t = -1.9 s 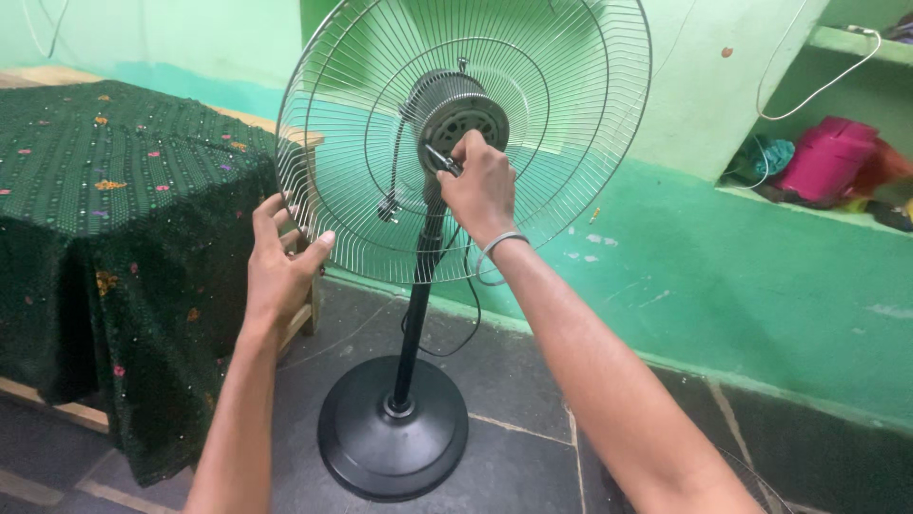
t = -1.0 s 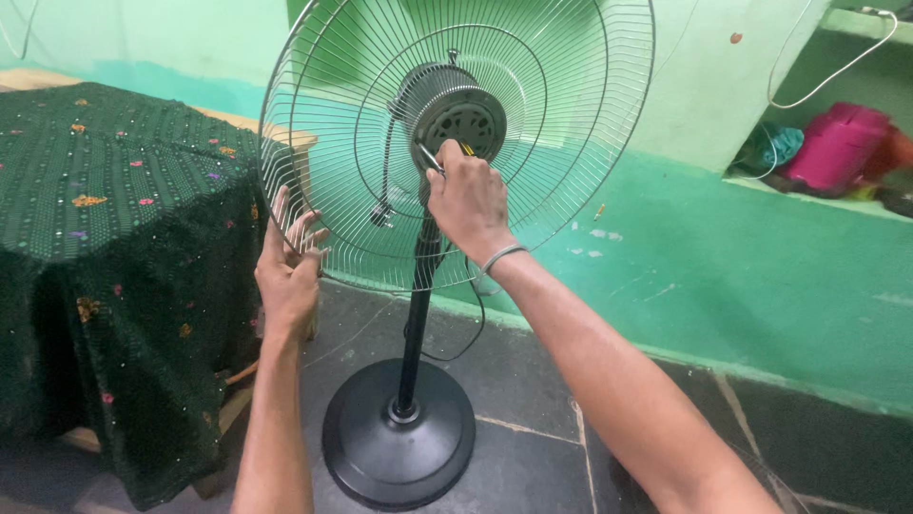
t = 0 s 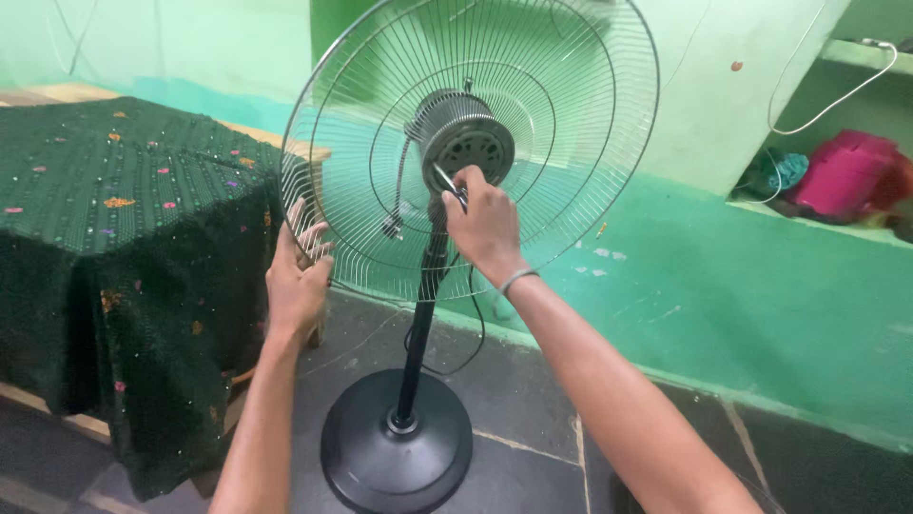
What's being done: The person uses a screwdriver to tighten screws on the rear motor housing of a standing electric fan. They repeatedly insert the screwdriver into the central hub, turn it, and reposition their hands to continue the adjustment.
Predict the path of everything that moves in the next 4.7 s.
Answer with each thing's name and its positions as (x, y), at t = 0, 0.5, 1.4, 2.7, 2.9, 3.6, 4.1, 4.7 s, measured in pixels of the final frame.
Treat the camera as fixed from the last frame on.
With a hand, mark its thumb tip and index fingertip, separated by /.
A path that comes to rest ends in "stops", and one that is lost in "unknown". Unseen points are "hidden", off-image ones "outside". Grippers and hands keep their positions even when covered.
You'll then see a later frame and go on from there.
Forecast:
black-handled screwdriver: (456, 191) (500, 165) (505, 162) stops
left hand: (326, 258)/(296, 198) (389, 106)/(355, 1) (441, 91)/outside (451, 91)/outside (457, 95)/outside (451, 98)/outside (451, 94)/outside (459, 101)/outside
right hand: (445, 193)/(458, 184) (494, 177)/(494, 143) (494, 168)/(497, 137) (486, 165)/(504, 150) (485, 164)/(502, 159) (488, 154)/(499, 160) (491, 163)/(508, 147) (489, 157)/(505, 152)

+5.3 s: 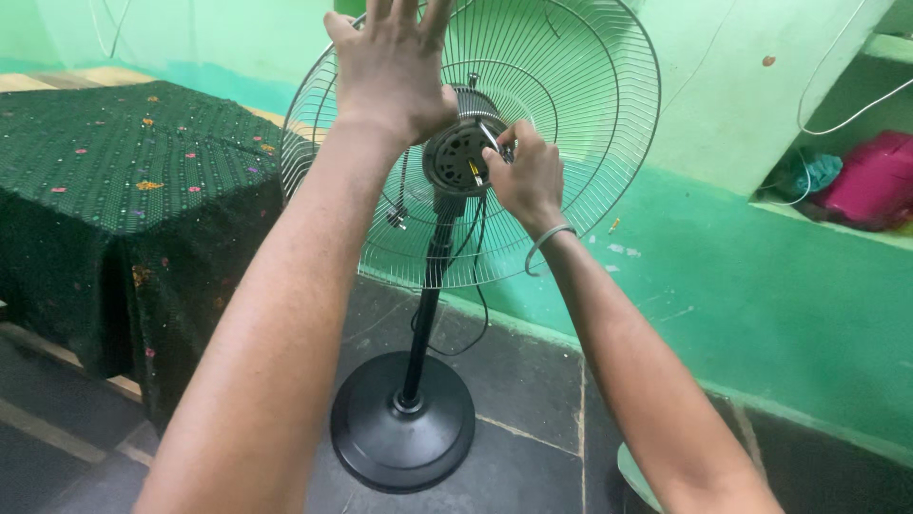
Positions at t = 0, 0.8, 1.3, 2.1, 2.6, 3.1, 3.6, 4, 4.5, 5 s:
black-handled screwdriver: (498, 147) (513, 205) (524, 311) (522, 336) (525, 340) (517, 340) (519, 335) stops
left hand: (434, 89)/outside (434, 76)/outside (513, 302)/(519, 268) (505, 315)/(505, 297) (512, 319)/(506, 302) (499, 315)/(494, 308) (477, 300)/(487, 310) (484, 306)/(493, 301) (483, 307)/(488, 304) (478, 301)/(487, 308)
right hand: (487, 153)/(504, 146) (504, 207)/(515, 206) (518, 320)/(524, 303) (529, 348)/(522, 327) (539, 345)/(516, 333) (530, 345)/(508, 335) (518, 344)/(514, 322) stops

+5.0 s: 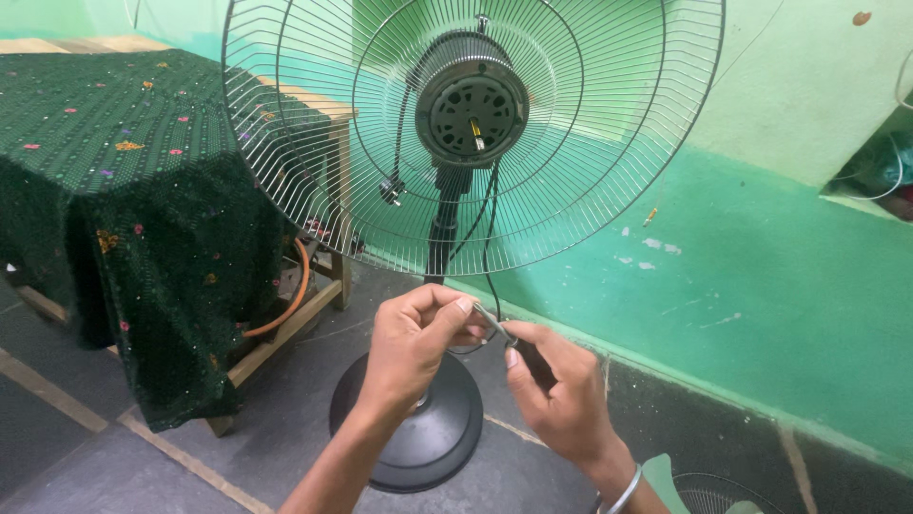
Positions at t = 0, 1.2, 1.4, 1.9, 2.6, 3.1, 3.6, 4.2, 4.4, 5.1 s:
black-handled screwdriver: (512, 340) (511, 341) (507, 340) (552, 319) (583, 289) (536, 167) (525, 163) stops
left hand: (465, 300)/(477, 309) (469, 313)/(479, 312) (465, 305)/(473, 309) (508, 243)/(500, 254) (483, 152)/(479, 127) (456, 187)/(482, 125) (459, 196)/(479, 127) stops
right hand: (512, 354)/(508, 326) (512, 355)/(503, 330) (508, 353)/(502, 327) (551, 331)/(549, 302) (574, 297)/(578, 250) (527, 169)/(534, 144) (514, 167)/(523, 140) (512, 162)/(521, 136) (513, 163)/(523, 138) (537, 149)/(515, 164)

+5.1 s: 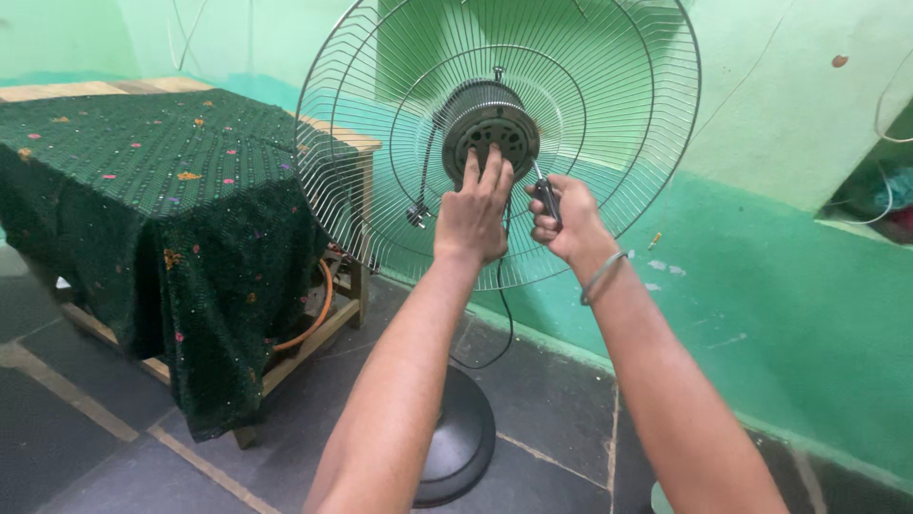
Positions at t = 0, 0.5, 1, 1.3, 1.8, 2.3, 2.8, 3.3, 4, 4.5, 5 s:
left hand: (491, 221)/(504, 159) (499, 202)/(498, 158) (500, 185)/(496, 182) (502, 188)/(499, 170) (505, 179)/(487, 179) stops
right hand: (553, 177)/(534, 190) (535, 170)/(541, 180) (543, 174)/(537, 186) (535, 174)/(539, 182) (542, 176)/(552, 194) (550, 168)/(558, 200) (552, 167)/(556, 198) (553, 169)/(553, 202) (542, 178)/(556, 206) (543, 175)/(543, 207) (544, 178)/(541, 197)

